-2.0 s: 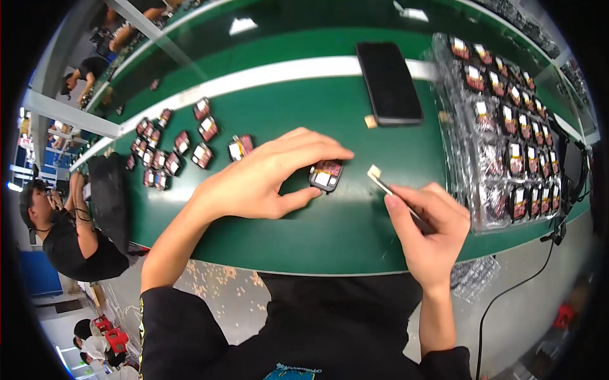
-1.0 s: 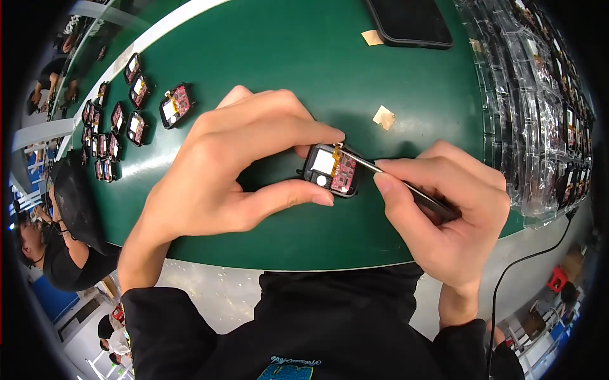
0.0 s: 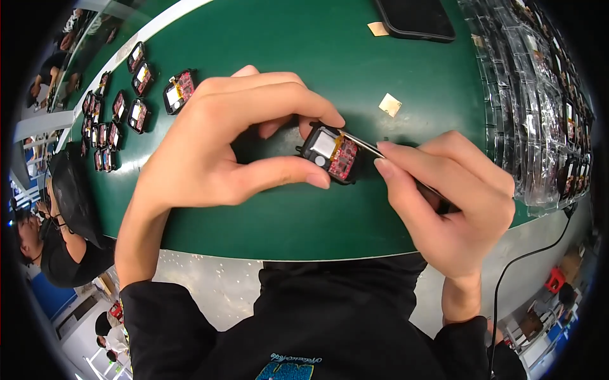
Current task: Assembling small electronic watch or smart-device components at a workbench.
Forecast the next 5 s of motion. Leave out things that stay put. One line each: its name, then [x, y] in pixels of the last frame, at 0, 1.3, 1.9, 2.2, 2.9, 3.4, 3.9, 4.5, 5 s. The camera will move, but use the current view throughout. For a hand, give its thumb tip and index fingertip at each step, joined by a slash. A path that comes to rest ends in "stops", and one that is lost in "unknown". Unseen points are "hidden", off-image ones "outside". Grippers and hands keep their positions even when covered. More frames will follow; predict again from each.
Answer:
metal tweezers: [392, 165] [397, 173] [389, 177] [422, 169] [407, 161] [410, 161] [437, 165] [428, 166] [405, 172]
black watch case with red circuit board: [330, 153] [322, 160] [324, 161] [322, 159] [535, 43] [546, 59] stops
black watch case with red circuit board: hidden hidden [129, 12] [129, 12] [129, 12] [165, 8] [258, 19] [326, 134] [335, 156]
left hand: [310, 193]/[322, 121] [304, 205]/[319, 135] [305, 200]/[321, 135] [306, 191]/[326, 133] [514, 60]/[535, 30] outside [259, 55]/outside [305, 165]/[324, 105] [314, 199]/[335, 123]
right hand: [392, 166]/[389, 144] [388, 171]/[382, 152] [389, 174]/[384, 159] [406, 163]/[415, 147] [394, 155]/[397, 139] [397, 157]/[400, 137] [415, 154]/[424, 134] [410, 158]/[420, 136] [393, 167]/[393, 153]

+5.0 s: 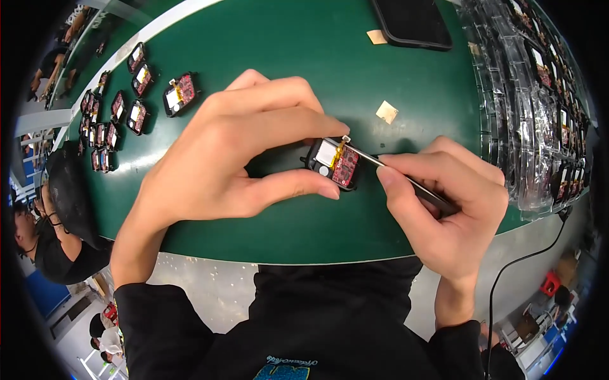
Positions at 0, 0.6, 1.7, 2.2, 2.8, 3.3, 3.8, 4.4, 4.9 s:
black watch case with red circuit board: [334, 162] [331, 157] [326, 165] [327, 169] [327, 169] [328, 168] [325, 168] [302, 144] [550, 124]
left hand: [312, 204]/[334, 130] [318, 198]/[333, 124] [303, 214]/[322, 136] [309, 215]/[320, 145] [310, 215]/[321, 145] [311, 211]/[323, 143] [305, 205]/[331, 140] [302, 163]/[307, 108] [530, 141]/[558, 105]

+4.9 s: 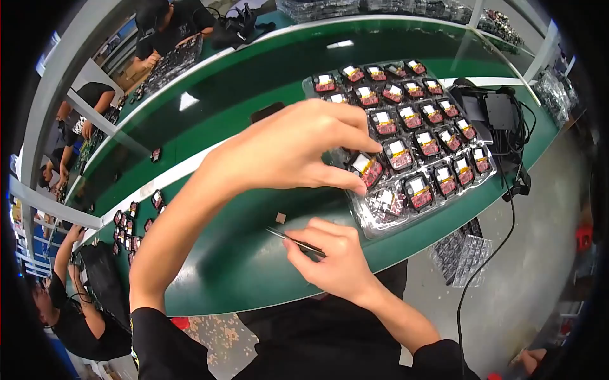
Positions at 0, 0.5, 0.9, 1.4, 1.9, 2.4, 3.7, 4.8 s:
metal tweezers: [296, 242] [300, 244] [306, 241] [308, 238] [306, 247] [306, 245] [304, 249] [308, 240]
black watch case with red circuit board: [155, 154] [169, 153] [183, 151] [259, 235] [263, 245] [265, 244] [261, 249] [260, 234]
left hand: [355, 190]/[375, 149] [206, 143]/[197, 126] [195, 159]/[190, 139] [264, 256]/[265, 220] [267, 269]/[268, 231] [266, 271]/[265, 230] [263, 277]/[265, 237] [268, 258]/[267, 219]
right hand: [290, 243]/[289, 235] [293, 243]/[293, 235] [297, 241]/[296, 230] [301, 239]/[300, 228] [305, 247]/[299, 239] [304, 246]/[297, 237] [302, 251]/[293, 242] [298, 240]/[298, 230]

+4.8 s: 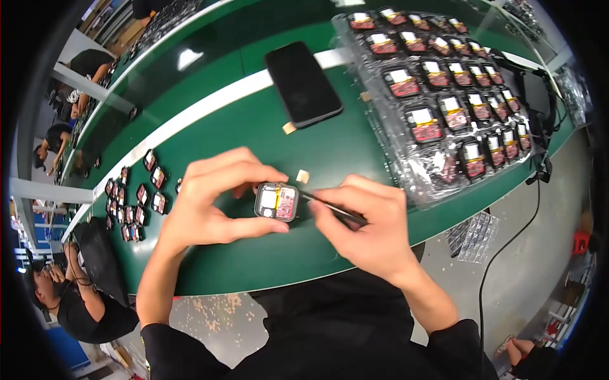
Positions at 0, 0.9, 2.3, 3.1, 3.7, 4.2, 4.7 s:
metal tweezers: [333, 208] [322, 260] hidden hidden hidden hidden [314, 190]
black watch case with red circuit board: [277, 201] [440, 176] [440, 176] [440, 176] [440, 176] [440, 176] hidden
black watch case with red circuit board: [134, 112] hidden hidden [235, 183] [248, 198] [260, 183] [271, 196]
clear plastic tray: [467, 235] [467, 235] [451, 220] hidden [444, 94] stops
left hand: [284, 231]/[284, 181] [150, 100]/[145, 91] [187, 177]/[172, 163] [244, 184]/[248, 168] [264, 211]/[261, 173] [271, 206]/[264, 156] [275, 220]/[268, 182]
right hand: [321, 207]/[322, 195] [313, 261]/[310, 250] [433, 228]/[432, 225] unknown

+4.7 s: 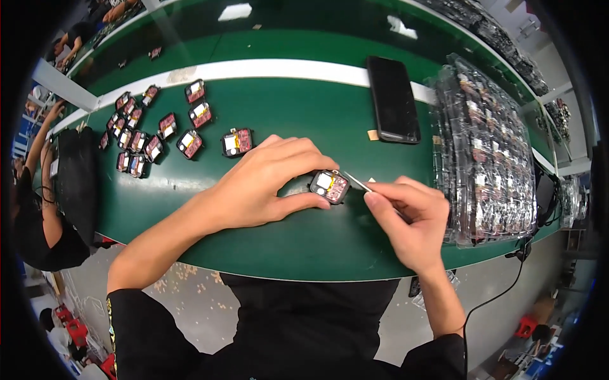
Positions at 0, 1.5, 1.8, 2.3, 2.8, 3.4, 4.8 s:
metal tweezers: [377, 197] [359, 200] [365, 204] [365, 205] [363, 211] [371, 189] [519, 154]
black watch case with red circuit board: [329, 186] [324, 187] [320, 192] [320, 194] [319, 197] [323, 190] [509, 143]
black watch case with red circuit board: hidden hidden hidden hidden hidden [202, 43] [292, 61]
left hand: [320, 211]/[331, 171] [312, 215]/[321, 170] [306, 224]/[318, 173] [305, 228]/[317, 178] [306, 224]/[317, 183] [307, 214]/[330, 176] [274, 85]/[283, 56]
right hand: [367, 199]/[367, 186] [358, 199]/[356, 183] [360, 205]/[356, 191] [360, 206]/[355, 195] [358, 208]/[353, 196] [357, 194]/[362, 178] [511, 148]/[512, 148]

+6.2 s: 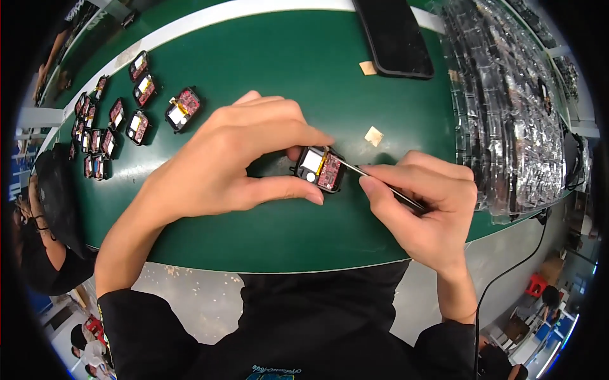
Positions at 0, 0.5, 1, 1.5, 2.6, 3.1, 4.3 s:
left hand: [303, 206]/[324, 144] [305, 207]/[321, 135] [309, 204]/[322, 139] [305, 203]/[318, 139] [294, 217]/[309, 145] [292, 217]/[307, 144] [301, 222]/[309, 147]

